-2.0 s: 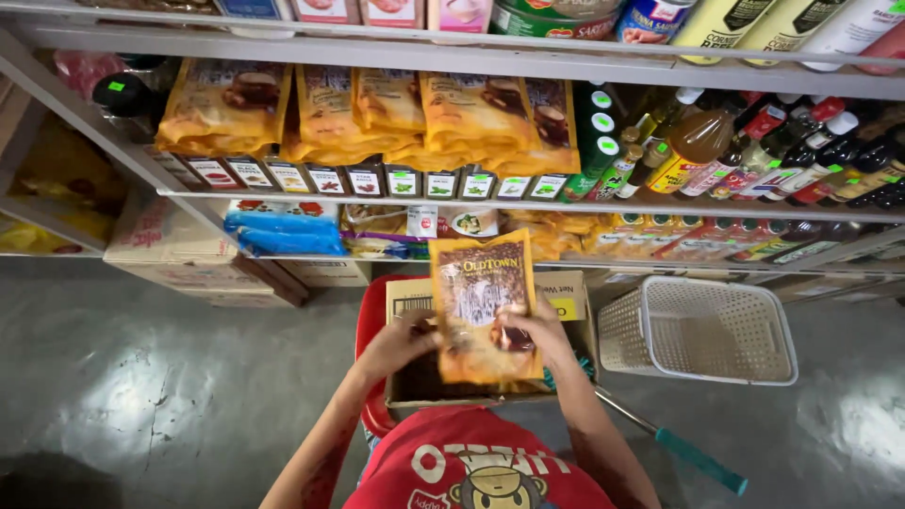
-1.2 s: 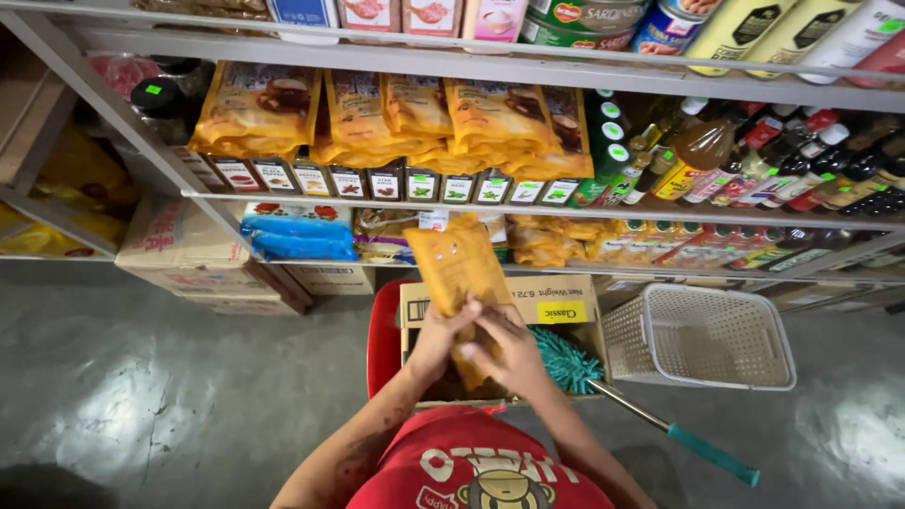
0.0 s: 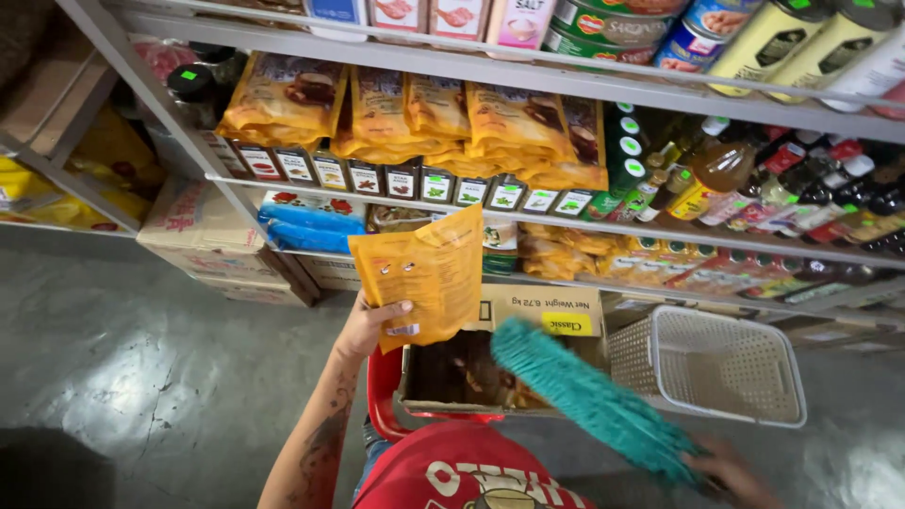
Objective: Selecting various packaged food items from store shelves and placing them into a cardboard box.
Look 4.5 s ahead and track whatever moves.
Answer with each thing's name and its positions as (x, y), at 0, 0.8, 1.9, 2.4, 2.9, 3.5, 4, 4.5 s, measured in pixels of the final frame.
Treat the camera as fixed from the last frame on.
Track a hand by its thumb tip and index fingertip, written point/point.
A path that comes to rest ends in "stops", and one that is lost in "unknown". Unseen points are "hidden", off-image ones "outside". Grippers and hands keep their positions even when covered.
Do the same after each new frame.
orange OldTown coffee pouch: (421, 280) (405, 300) (349, 292) (443, 303) (503, 325) (497, 327) (500, 336) (467, 314)
teal microfiber duster: (643, 431) (500, 326) (540, 383) (547, 387) (537, 380) stops
left hand: (408, 306)/(412, 279) (412, 306)/(410, 282) (339, 283)/(339, 275) (444, 325)/(426, 292) (475, 333)/(490, 312) (487, 315)/(489, 313) (486, 359)/(476, 318) (450, 312)/(444, 303)
right hand: (684, 455)/(675, 445) (525, 373)/(542, 346) (568, 414)/(570, 381) (503, 364)/(512, 329) (536, 316)/(530, 304) (510, 328)/(515, 312) (550, 307)/(555, 300) (520, 330)/(527, 306)

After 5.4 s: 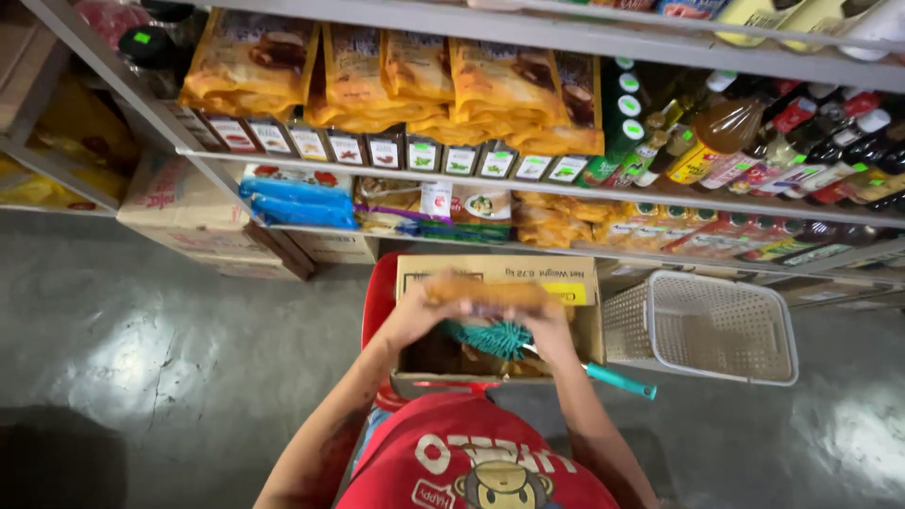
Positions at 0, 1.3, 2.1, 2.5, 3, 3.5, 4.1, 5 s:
orange OldTown coffee pouch: (484, 294) (492, 292) (480, 315) (488, 298) (474, 296) (506, 305) (469, 283) (396, 254)
left hand: (469, 314)/(475, 293) (455, 328)/(457, 301) (470, 291)/(470, 282) (467, 318)/(466, 311) (446, 296)/(452, 279) (425, 291)/(426, 286) (452, 315)/(452, 305) (386, 278)/(381, 262)
right hand: (507, 323)/(503, 294) (485, 340)/(483, 327) (514, 279)/(514, 276) (550, 255)/(545, 252) (494, 319)/(496, 300) (511, 316)/(526, 302) (491, 294)/(492, 275) (416, 283)/(424, 258)

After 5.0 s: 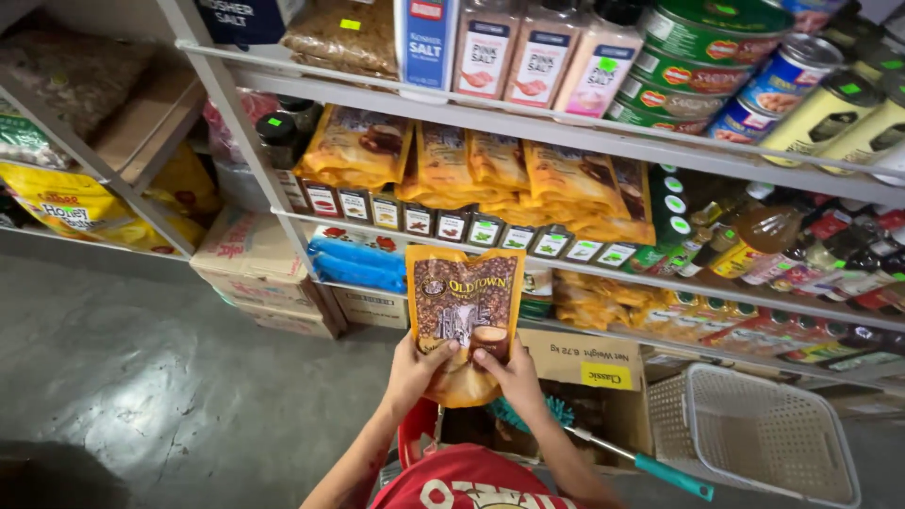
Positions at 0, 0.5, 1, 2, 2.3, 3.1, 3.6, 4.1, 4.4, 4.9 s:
orange OldTown coffee pouch: (464, 322) (406, 284) (362, 179) (409, 148) (402, 145) hidden hidden hidden hidden hidden
teal microfiber duster: (566, 424) (566, 424) (566, 424) (566, 424) (566, 424) (566, 424) (548, 443) (542, 452) (540, 451) (550, 448)
left hand: (456, 344)/(450, 329) (396, 327)/(406, 307) (376, 210)/(368, 189) (401, 145)/(381, 128) (404, 157)/(381, 130) (488, 438)/(485, 436) (530, 460)/(543, 435) (525, 471)/(532, 462) (521, 473)/(534, 464) (527, 470)/(540, 448)
right hand: (480, 352)/(488, 328) (452, 313)/(453, 295) (418, 225)/(421, 186) (452, 171)/(468, 153) (450, 198)/(476, 165) (571, 448)/(573, 422) (531, 464)/(542, 472) (557, 437)/(563, 436) (547, 459)/(563, 447) (546, 423)/(540, 427)

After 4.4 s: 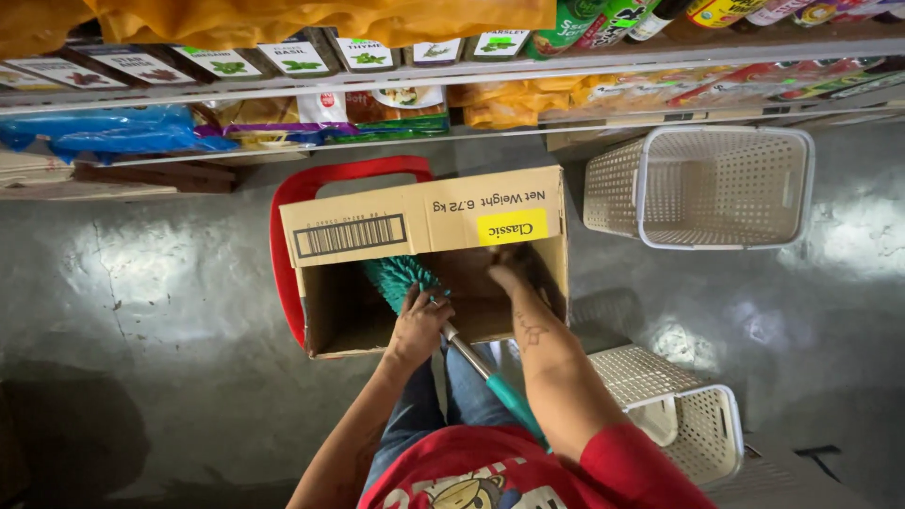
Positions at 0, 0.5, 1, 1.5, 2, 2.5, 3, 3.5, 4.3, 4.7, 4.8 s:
orange OldTown coffee pouch: hidden (462, 271) (475, 348) (368, 346) (353, 365) (394, 354) (392, 341) (422, 337) (448, 344) (463, 309) (463, 320)
teal microfiber duster: (441, 324) (439, 354) outside stops
left hand: (438, 326)/(452, 313) (439, 332)/(450, 306) (421, 324)/(462, 323) (336, 375)/(342, 332) (323, 383)/(330, 330) (359, 349)/(364, 310) (361, 323)/(365, 291) (351, 296)/(365, 268) (425, 364)/(427, 322) (429, 374)/(433, 334) (421, 375)/(422, 339)
right hand: (495, 258)/(512, 243) (477, 243)/(473, 246) (514, 334)/(500, 323) (465, 328)/(468, 332) (475, 326)/(473, 304) (496, 364)/(491, 348) (493, 363)/(493, 350) (509, 349)/(498, 358) (540, 310)/(583, 270) (537, 290)/(539, 246) (534, 308)/(541, 253)

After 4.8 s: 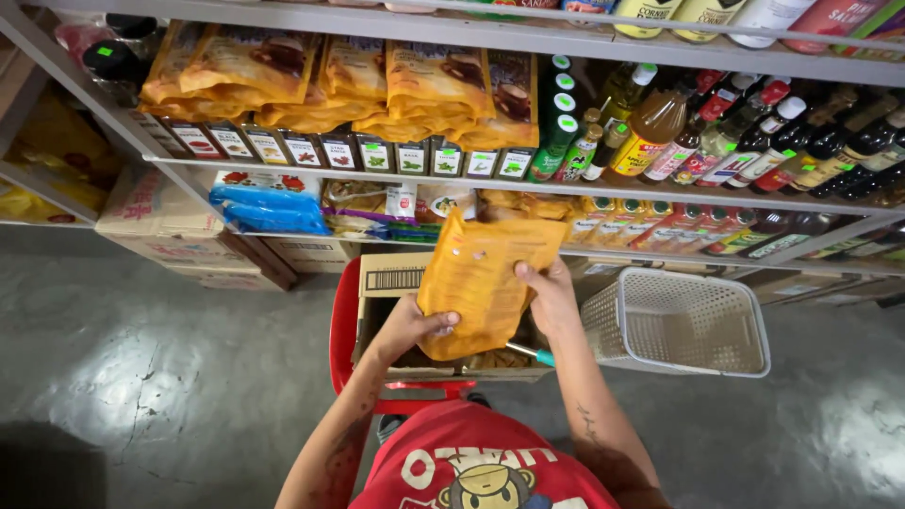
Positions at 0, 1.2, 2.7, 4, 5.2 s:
orange OldTown coffee pouch: (481, 283) (455, 277) (461, 279) (376, 262) (373, 267)
teal microfiber duster: (523, 349) (523, 349) (523, 349) (503, 289) (473, 311)
left hand: (454, 315)/(454, 308) (431, 285)/(440, 280) (444, 300)/(446, 289) (373, 292)/(375, 284) (361, 267)/(372, 261)
right hand: (517, 269)/(521, 246) (501, 281)/(512, 256) (512, 288)/(500, 287) (556, 351)/(552, 335) (535, 356)/(536, 335)

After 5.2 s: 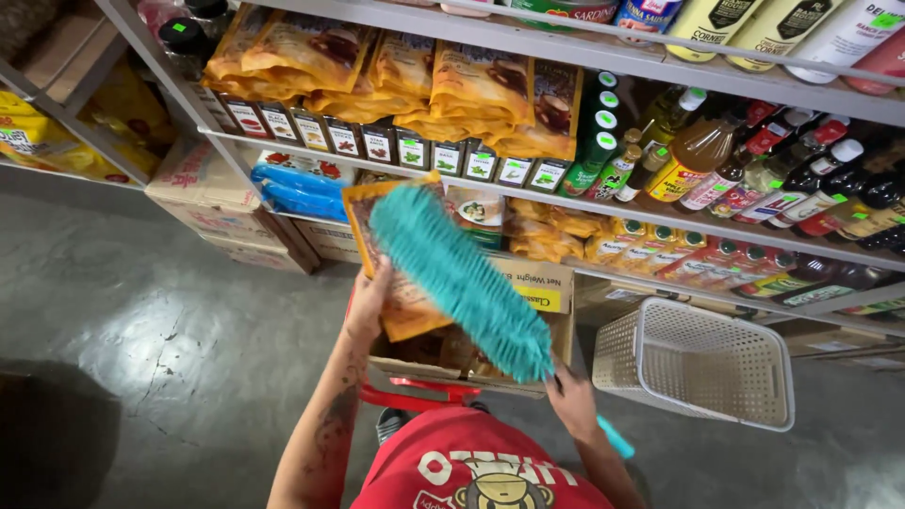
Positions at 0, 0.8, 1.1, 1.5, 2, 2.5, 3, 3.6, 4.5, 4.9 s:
orange OldTown coffee pouch: (399, 262) (425, 260) (470, 300) (518, 296) (482, 318) (490, 304) (487, 280) (474, 272) (489, 284) (421, 244)
teal microfiber duster: (495, 318) (548, 373) (534, 381) stops
left hand: (387, 260)/(399, 256) (407, 274)/(411, 258) (440, 300)/(438, 308) (406, 291)/(411, 280) (468, 280)/(472, 271) (478, 312)/(479, 290) (470, 310)/(473, 293) (465, 299)/(465, 290) (479, 322)/(479, 302) (406, 278)/(411, 268)
right hand: (548, 371)/(552, 350) (551, 374)/(553, 359) (515, 324)/(512, 293) (523, 322)/(533, 303) (513, 314)/(520, 286) (561, 254)/(561, 249) (499, 301)/(498, 298) (499, 303)/(500, 285) (516, 324)/(508, 308) (454, 294)/(450, 283)

